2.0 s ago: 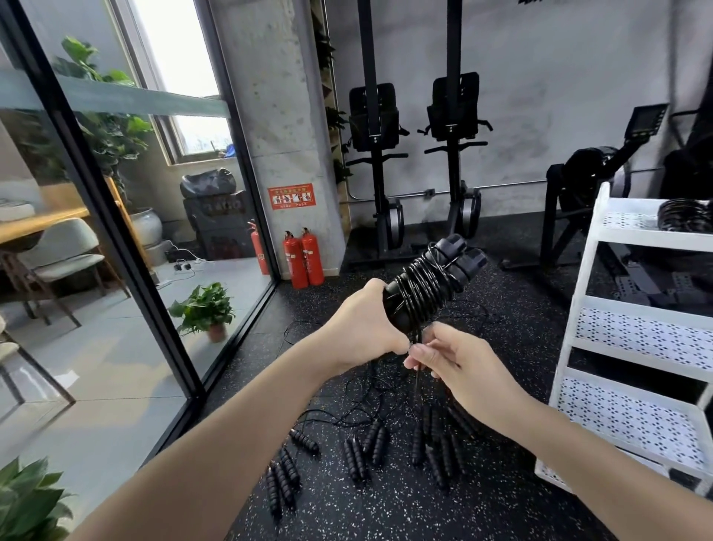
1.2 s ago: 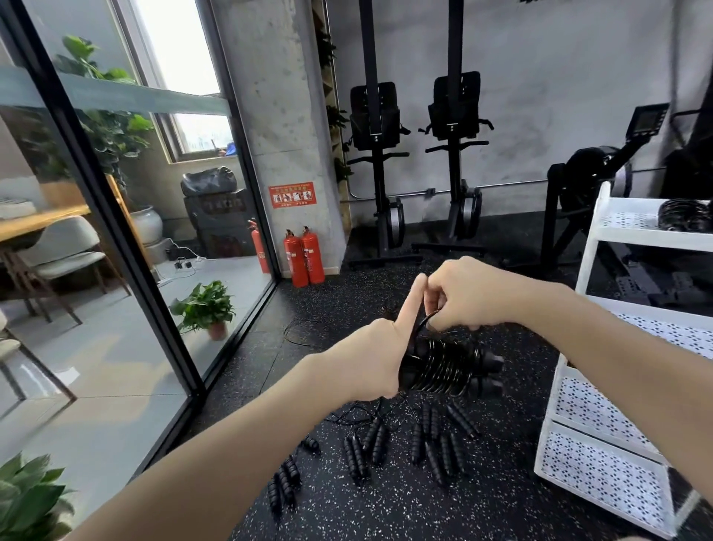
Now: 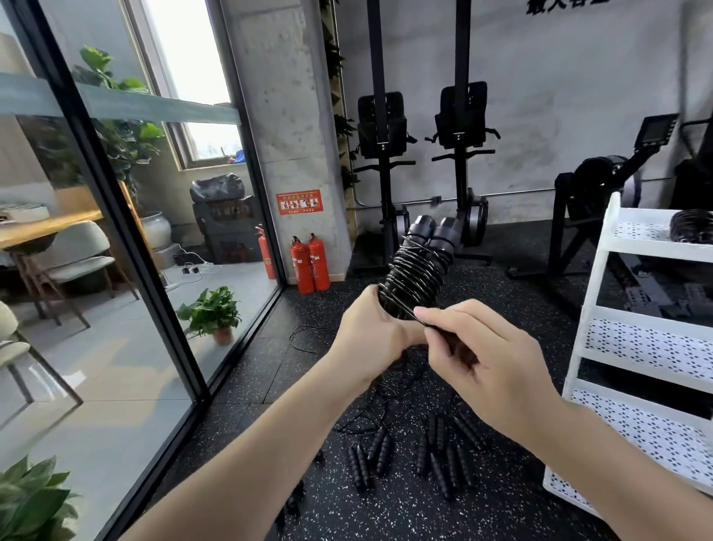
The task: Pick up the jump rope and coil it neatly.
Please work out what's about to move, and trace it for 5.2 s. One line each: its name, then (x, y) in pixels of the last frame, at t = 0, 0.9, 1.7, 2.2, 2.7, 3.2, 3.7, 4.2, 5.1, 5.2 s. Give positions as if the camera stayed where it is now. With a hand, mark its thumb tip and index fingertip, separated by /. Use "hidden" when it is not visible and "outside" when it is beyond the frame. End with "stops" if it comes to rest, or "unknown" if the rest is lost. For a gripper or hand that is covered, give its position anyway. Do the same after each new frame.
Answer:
black jump rope with foam handles: (418, 271) (403, 263) (409, 274) (407, 274) (413, 269) (414, 277) (415, 280) (424, 280) (436, 282) (433, 284)
left hand: (431, 336)/(411, 315) (430, 309)/(438, 303) (401, 298)/(427, 299) (397, 291)/(421, 296) (403, 287)/(422, 290) (404, 292)/(422, 297) (400, 291)/(429, 306) (420, 319)/(421, 311) (433, 318)/(422, 310) (428, 320)/(415, 305)
right hand: (434, 323)/(422, 308) (422, 323)/(420, 308) (436, 330)/(439, 301) (440, 317)/(432, 300) (443, 318)/(435, 303) (429, 325)/(429, 314) (422, 327)/(417, 307) (417, 325)/(434, 324) (429, 326)/(456, 331) (432, 334)/(445, 336)

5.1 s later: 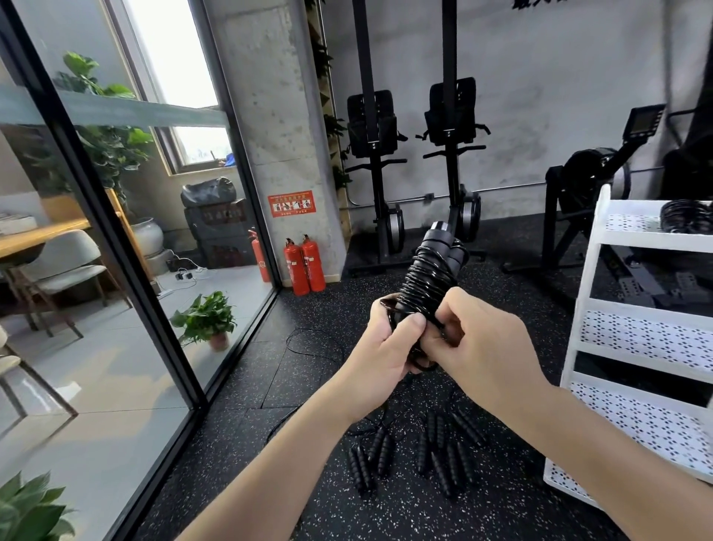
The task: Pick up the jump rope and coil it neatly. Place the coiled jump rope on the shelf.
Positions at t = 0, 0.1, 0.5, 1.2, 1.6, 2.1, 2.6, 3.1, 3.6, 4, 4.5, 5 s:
black jump rope with foam handles: (428, 282) (425, 285) (425, 293) (430, 308) (426, 308) (418, 318) (412, 326) (467, 289) (642, 230) (690, 189) (642, 196) (635, 214)
left hand: (426, 320)/(415, 310) (420, 321)/(407, 306) (414, 325)/(407, 315) (420, 344)/(412, 323) (410, 334)/(408, 325) (424, 365)/(421, 351) (415, 350)/(419, 329) (449, 320)/(447, 276) (659, 255)/(643, 206) outside/(685, 175) (652, 229)/(637, 200) (613, 233)/(624, 203)
right hand: (421, 327)/(449, 331) (424, 335)/(438, 337) (431, 324)/(419, 330) (442, 336)/(454, 330) (440, 331)/(449, 330) (447, 339)/(421, 333) (452, 340)/(420, 328) (492, 323)/(488, 290) (671, 248)/(658, 207) outside/(694, 170) (658, 203)/(645, 205) (627, 212)/(631, 210)

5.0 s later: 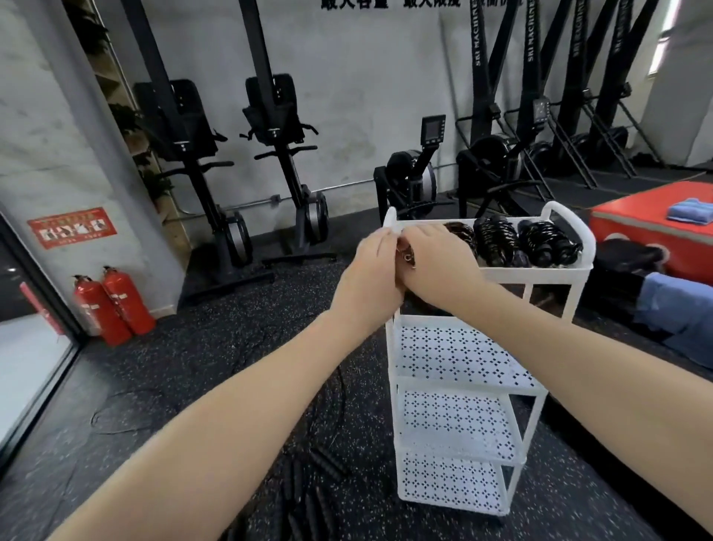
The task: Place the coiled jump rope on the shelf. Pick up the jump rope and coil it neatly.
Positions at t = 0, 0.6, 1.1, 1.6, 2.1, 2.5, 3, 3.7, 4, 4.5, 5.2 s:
black jump rope with foam handles: (328, 463) (328, 463) (328, 463) (328, 463) (328, 463) (328, 463) (327, 460) (330, 456) (318, 413) (247, 384) outside
left hand: (390, 277)/(396, 240) (210, 449)/(212, 436) (236, 485)/(235, 479) (274, 490)/(273, 484) (294, 502)/(294, 496) (310, 516)/(311, 506) (321, 488)/(321, 472) (321, 466)/(318, 465) (319, 412)/(318, 421) (252, 388)/(255, 385) outside
right hand: (398, 253)/(403, 249) (227, 436)/(239, 431) (275, 459)/(280, 460) (305, 473)/(309, 473) (318, 487)/(321, 488) (325, 501)/(328, 499) (335, 472)/(337, 457) (324, 469)/(339, 454) (311, 435)/(328, 415) (255, 396)/(265, 378) outside

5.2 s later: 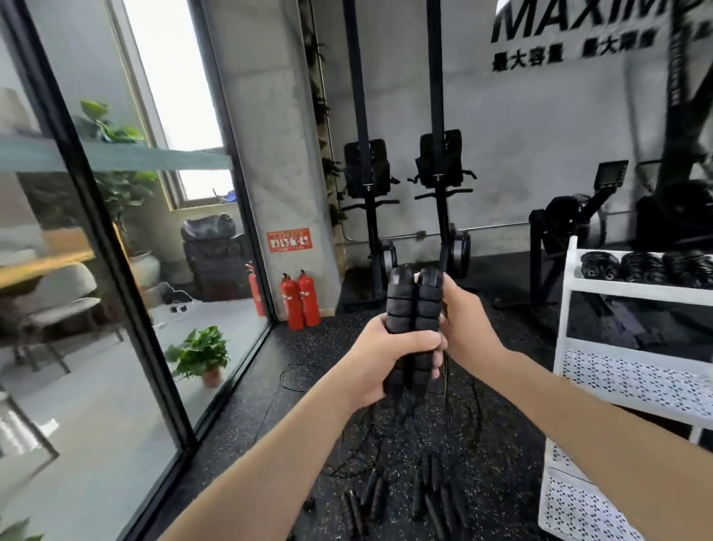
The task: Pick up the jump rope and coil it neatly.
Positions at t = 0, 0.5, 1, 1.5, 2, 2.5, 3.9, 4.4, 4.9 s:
black jump rope with foam handles: (412, 323) (410, 317) (388, 310) (362, 303) (362, 295) (363, 295) (363, 309) (394, 318) (416, 330)
left hand: (442, 339)/(444, 331) (433, 326)/(437, 315) (411, 304)/(416, 297) (389, 299)/(384, 289) (388, 305)/(385, 306) (383, 315)/(376, 312) (398, 297)/(392, 297) (384, 314)/(303, 281) (395, 345)/(393, 316)
right hand: (428, 277)/(424, 318) (439, 297)/(420, 280) (408, 344)/(386, 335) (391, 388)/(382, 373) (394, 388)/(389, 391) (400, 386)/(415, 393) (416, 307)/(387, 347) (439, 285)/(456, 346) (435, 293)/(428, 335)

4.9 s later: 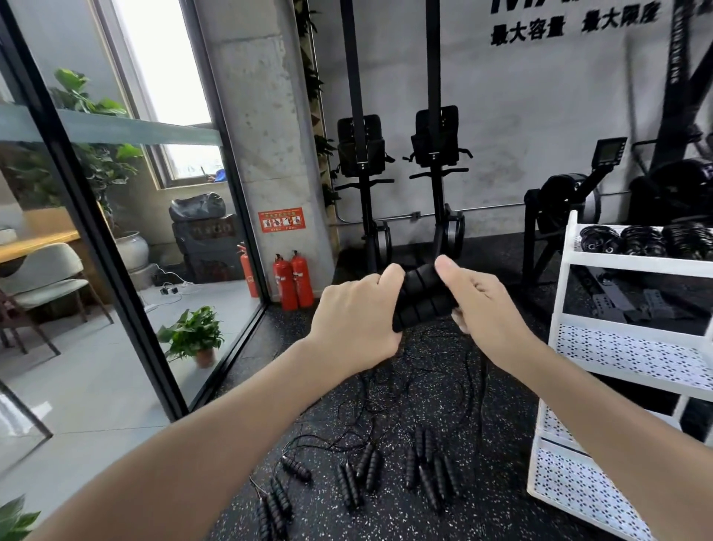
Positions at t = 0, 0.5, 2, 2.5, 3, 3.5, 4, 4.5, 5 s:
black jump rope with foam handles: (418, 297) (396, 282) (387, 280) (386, 271) (374, 269) (373, 288) (391, 334) (402, 293) (382, 299)
left hand: (395, 314)/(394, 284) (353, 301)/(369, 269) (354, 297)/(363, 261) (365, 295)/(360, 270) (345, 293)/(346, 263) (334, 301)/(349, 270) (359, 339)/(387, 305) (385, 316)/(392, 281) (349, 316)/(361, 289)
right hand: (438, 258)/(431, 302) (452, 277)/(437, 280) (429, 308)/(425, 276) (442, 300)/(435, 264) (463, 275)/(448, 283) (428, 298)/(423, 299) (431, 288)/(425, 283) (416, 324)/(403, 342) (417, 330)/(423, 351)

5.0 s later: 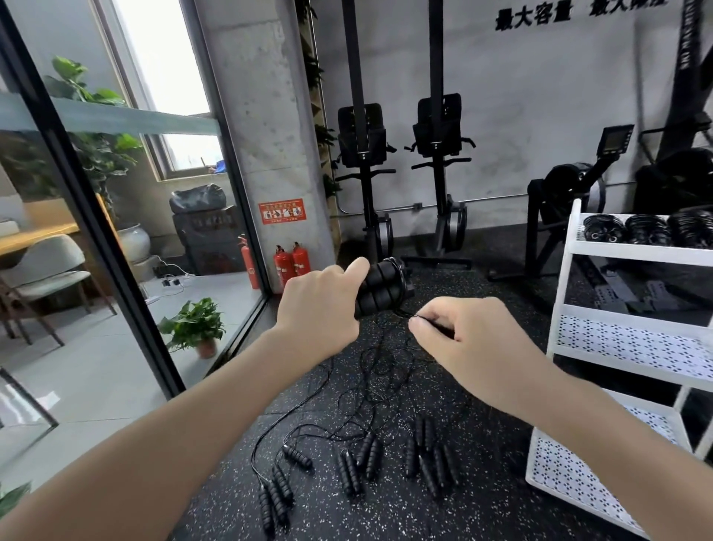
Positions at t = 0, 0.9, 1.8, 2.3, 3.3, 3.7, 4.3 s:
black jump rope with foam handles: (379, 288) (385, 306) (400, 360) (404, 360) (397, 315) (395, 341) (418, 349)
left hand: (346, 306)/(358, 278) (349, 319)/(368, 286) (363, 363)/(389, 327) (359, 372)/(392, 324) (370, 330)/(368, 294) (360, 364)/(377, 319) (387, 340)/(400, 311)
right hand: (414, 319)/(420, 341) (400, 314)/(408, 307) (438, 325)/(429, 333) (434, 320)/(429, 320) (402, 389)/(399, 392) (411, 357)/(430, 341) (425, 331)/(410, 347)

